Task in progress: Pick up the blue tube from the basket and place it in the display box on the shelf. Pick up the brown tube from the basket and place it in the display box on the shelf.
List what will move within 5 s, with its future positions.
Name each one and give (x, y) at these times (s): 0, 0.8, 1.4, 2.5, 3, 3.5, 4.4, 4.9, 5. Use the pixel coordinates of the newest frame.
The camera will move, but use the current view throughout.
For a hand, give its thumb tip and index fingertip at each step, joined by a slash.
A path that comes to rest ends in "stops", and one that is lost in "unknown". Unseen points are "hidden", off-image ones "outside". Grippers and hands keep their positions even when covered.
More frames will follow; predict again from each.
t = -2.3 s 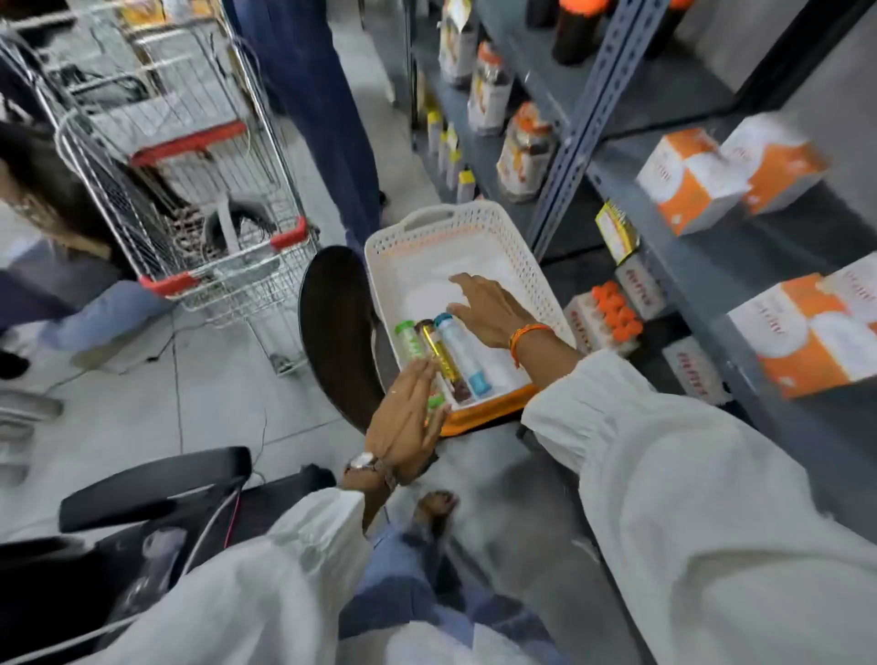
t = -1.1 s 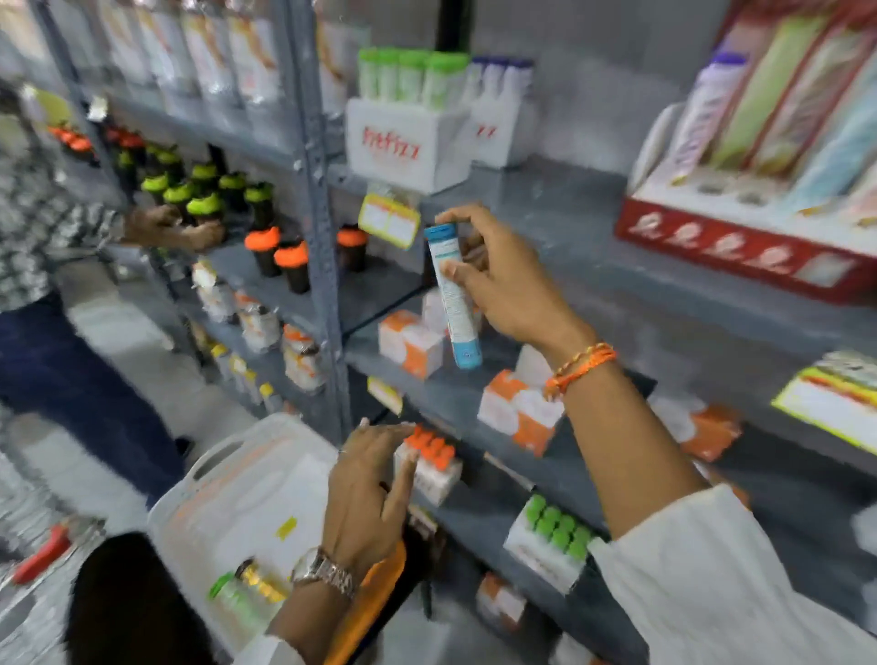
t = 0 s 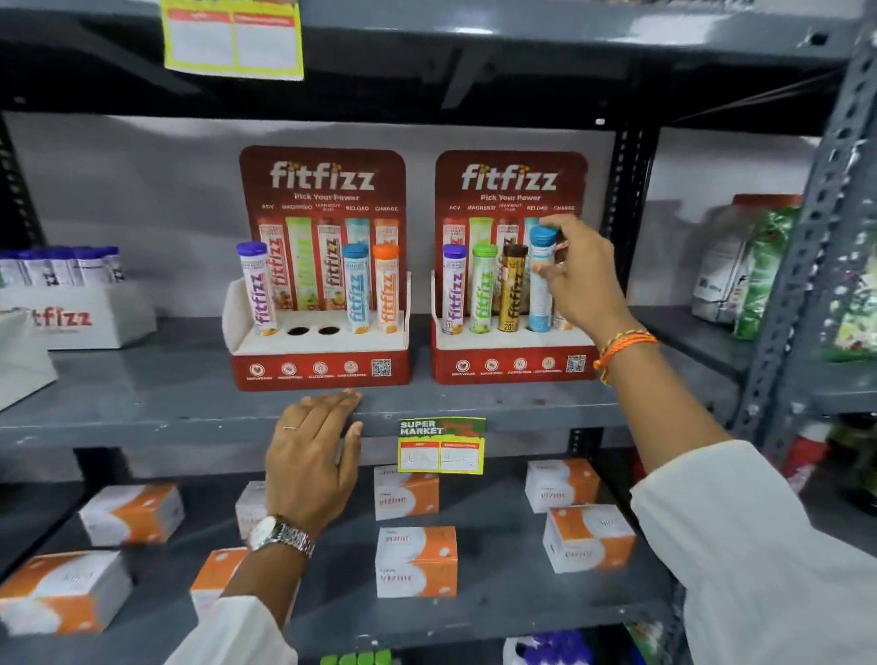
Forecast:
brown tube: outside outside outside outside outside outside outside outside (2, 518)
left hand: (353, 421)/(351, 397) (353, 423)/(349, 396) (352, 425)/(348, 396) (353, 426)/(349, 397) (231, 518)/(237, 472) outside outside outside outside
right hand: (539, 268)/(542, 227) (544, 261)/(541, 221) (539, 252)/(535, 234) (516, 265)/(557, 246) (337, 275)/(363, 280) outside outside outside (3, 452)/(6, 430)

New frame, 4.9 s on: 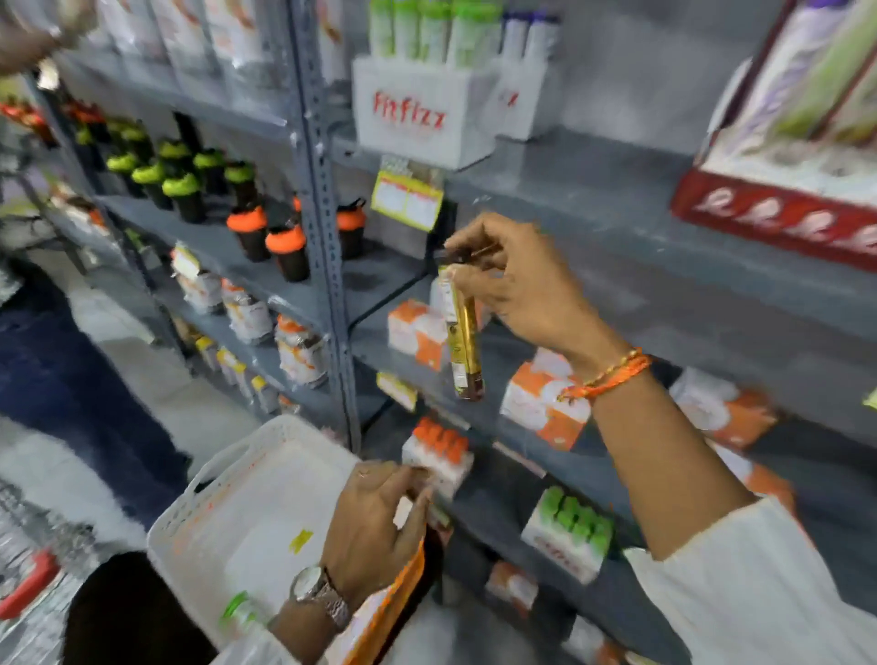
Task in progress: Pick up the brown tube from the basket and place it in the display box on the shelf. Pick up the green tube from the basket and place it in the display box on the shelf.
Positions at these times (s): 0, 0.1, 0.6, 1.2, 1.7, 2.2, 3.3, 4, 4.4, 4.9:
brown tube: (462, 329) (539, 257) outside outside outside outside outside outside stops
green tube: (245, 614) (245, 614) (245, 614) (245, 614) (245, 614) (245, 614) (245, 614) (245, 614) (245, 614) (259, 644)
left hand: (425, 488)/(427, 485) (461, 429)/(465, 414) (646, 273)/(656, 231) (671, 268)/(665, 240) (672, 268)/(663, 240) (673, 268)/(660, 241) (679, 268)/(659, 244) (432, 432)/(435, 391) outside/(301, 650) outside
right hand: (450, 275)/(451, 255) (530, 200)/(534, 179) outside outside outside outside outside (599, 172)/(596, 121) (327, 522)/(321, 497) (239, 632)/(235, 597)

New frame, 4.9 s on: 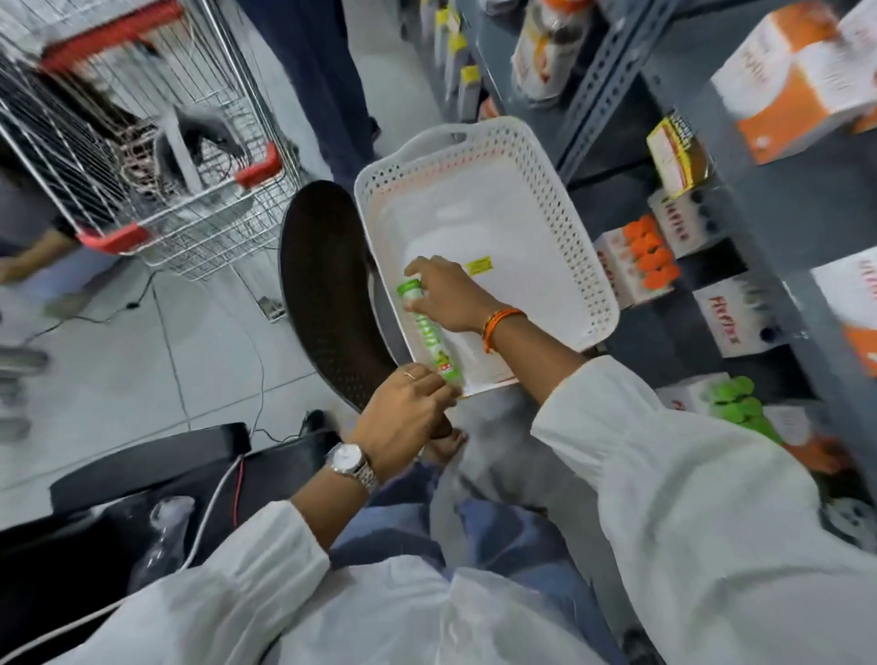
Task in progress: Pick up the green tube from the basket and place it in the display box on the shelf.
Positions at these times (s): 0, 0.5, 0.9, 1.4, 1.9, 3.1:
green tube: (429, 330) (482, 293) outside hidden hidden hidden
left hand: (455, 403)/(455, 399) (467, 400)/(472, 385) (740, 304)/(756, 298) unknown
right hand: (409, 307)/(412, 276) (455, 264)/(467, 241) outside unknown

